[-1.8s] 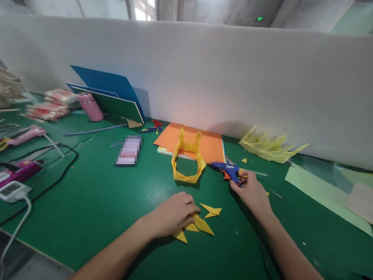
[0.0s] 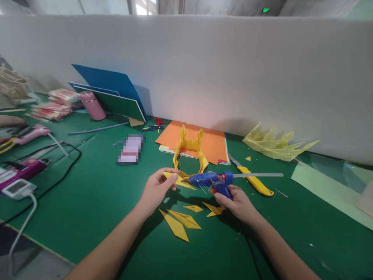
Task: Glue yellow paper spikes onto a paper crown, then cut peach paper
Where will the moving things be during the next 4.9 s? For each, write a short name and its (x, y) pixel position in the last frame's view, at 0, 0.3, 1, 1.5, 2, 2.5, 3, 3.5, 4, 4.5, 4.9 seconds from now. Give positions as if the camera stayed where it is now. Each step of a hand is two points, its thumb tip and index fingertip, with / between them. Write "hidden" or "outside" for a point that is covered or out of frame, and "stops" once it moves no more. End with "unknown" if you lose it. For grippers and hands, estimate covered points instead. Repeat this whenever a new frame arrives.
blue hot glue gun: (214, 182) (214, 181) (216, 180) (217, 179) (218, 179) (219, 179) (217, 179) (233, 163) (235, 167) (233, 170) (234, 172)
large yellow paper spike: (179, 180) (179, 181) (177, 178) (175, 176) (174, 175) (173, 174) (172, 173) (176, 176) (179, 179) (183, 187) (187, 195)
left hand: (180, 175)/(178, 174) (179, 174)/(178, 174) (178, 172)/(176, 172) (175, 170)/(173, 170) (174, 168)/(171, 168) (173, 167)/(170, 168) (171, 167)/(170, 168) (176, 174)/(175, 171) (178, 173)/(172, 175) (184, 180)/(176, 181) (189, 187)/(182, 186)
right hand: (214, 195)/(215, 197) (213, 194)/(215, 197) (213, 192)/(220, 198) (214, 191)/(222, 198) (216, 191)/(223, 198) (216, 190)/(223, 197) (215, 190)/(219, 196) (233, 170)/(230, 176) (235, 172)/(233, 178) (230, 174)/(233, 178) (186, 179)/(184, 184)

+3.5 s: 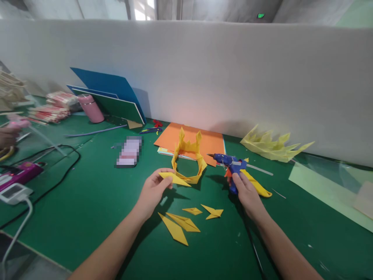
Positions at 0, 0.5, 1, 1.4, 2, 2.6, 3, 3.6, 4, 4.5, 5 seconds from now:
yellow paper crown: (189, 157) (189, 157) (189, 157) (189, 157) (189, 157) (189, 157) (181, 155) (180, 162) stops
blue hot glue gun: (231, 165) (233, 169) (231, 173) stops
large yellow paper spike: (175, 179) (177, 182) (181, 190) (186, 198) (176, 191) (182, 194) (185, 191) (194, 158) (188, 160) (186, 164) (185, 165)
left hand: (175, 176)/(173, 174) (176, 175)/(170, 178) (183, 183)/(175, 184) (188, 190)/(181, 189) (166, 170)/(165, 171) (177, 189)/(166, 174) (180, 181)/(178, 171) (180, 178)/(176, 169) stops
right hand: (231, 173)/(228, 178) (234, 174)/(231, 180) (228, 176)/(231, 180) (185, 182)/(183, 187) (178, 178)/(179, 183) (179, 176)/(183, 182) (184, 171)/(187, 178) (200, 144)/(202, 149) (191, 150)/(194, 156) (188, 155)/(191, 161) (186, 156)/(190, 162)

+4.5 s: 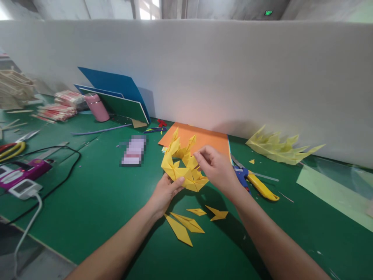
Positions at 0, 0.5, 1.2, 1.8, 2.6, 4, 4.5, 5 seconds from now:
right hand: (194, 155)/(197, 161) (192, 156)/(195, 162) (192, 157)/(196, 163) (186, 174)/(185, 165) (186, 176)/(182, 157) (187, 174)/(184, 153) (185, 175)/(183, 154) (183, 177)/(182, 153)

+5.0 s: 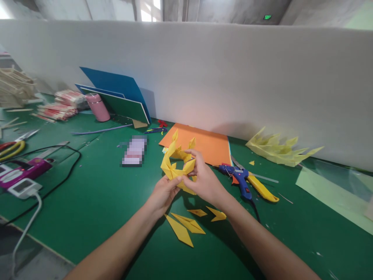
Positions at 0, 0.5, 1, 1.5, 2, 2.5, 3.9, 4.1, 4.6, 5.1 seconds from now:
yellow paper crown: (181, 164) (182, 162) (188, 160) (194, 160) stops
blue hot glue gun: (239, 177) (239, 177) (239, 177) (239, 177) (238, 176) (245, 168) (231, 187) (230, 188) (224, 189) (224, 189)
large yellow paper spike: (188, 167) (187, 161) (183, 154) (184, 147) stops
small yellow paper spike: (198, 212) (198, 212) (198, 212) (198, 212) (202, 214) hidden (185, 183) stops
left hand: (185, 176)/(185, 171) (177, 176)/(169, 166) (174, 171)/(166, 161) (170, 172)/(162, 164) (206, 226)/(210, 215) (197, 211)/(202, 215) (184, 181)/(190, 178) (185, 182)/(183, 175) (185, 178)/(181, 179) (186, 178)/(183, 179)
right hand: (185, 177)/(183, 154) (190, 181)/(188, 156) (196, 182)/(186, 181) (227, 175)/(232, 175) (236, 186)/(246, 185) (239, 181)/(243, 176) (229, 198)/(223, 206) (227, 198)/(220, 204) (222, 200)/(217, 204) (221, 199)/(221, 207)

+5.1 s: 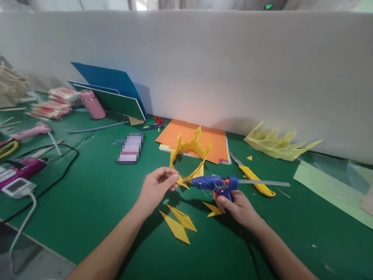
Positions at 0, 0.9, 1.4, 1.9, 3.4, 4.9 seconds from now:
blue hot glue gun: (218, 185) (220, 185) (218, 185) (218, 186) (232, 180) (232, 180)
small yellow paper spike: (181, 181) (179, 179) (178, 178) (177, 179) (180, 187) (186, 155)
left hand: (181, 175)/(178, 176) (177, 172)/(173, 173) (177, 171)/(173, 172) (177, 172)/(172, 172) (181, 179)/(174, 175) (174, 171)/(168, 173)
right hand: (216, 195)/(217, 203) (217, 196)/(220, 204) (215, 197)/(219, 203) (214, 197)/(216, 201) (193, 176)/(190, 180) (188, 148)/(190, 155)

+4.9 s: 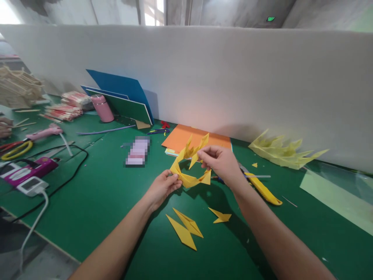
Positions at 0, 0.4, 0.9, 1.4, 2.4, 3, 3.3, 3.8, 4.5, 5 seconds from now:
small yellow paper spike: (194, 159) (187, 165) (185, 168) (185, 170) (185, 170) (185, 170) (185, 170) (184, 170) (183, 170) (181, 167)
right hand: (197, 153)/(199, 159) (190, 162)/(189, 167) (187, 165)/(188, 169) (188, 167)/(188, 172) (187, 165)/(189, 169) (187, 166)/(189, 170) (187, 165)/(188, 169) (186, 165)/(187, 169) (184, 165)/(185, 170) (185, 162)/(185, 165)

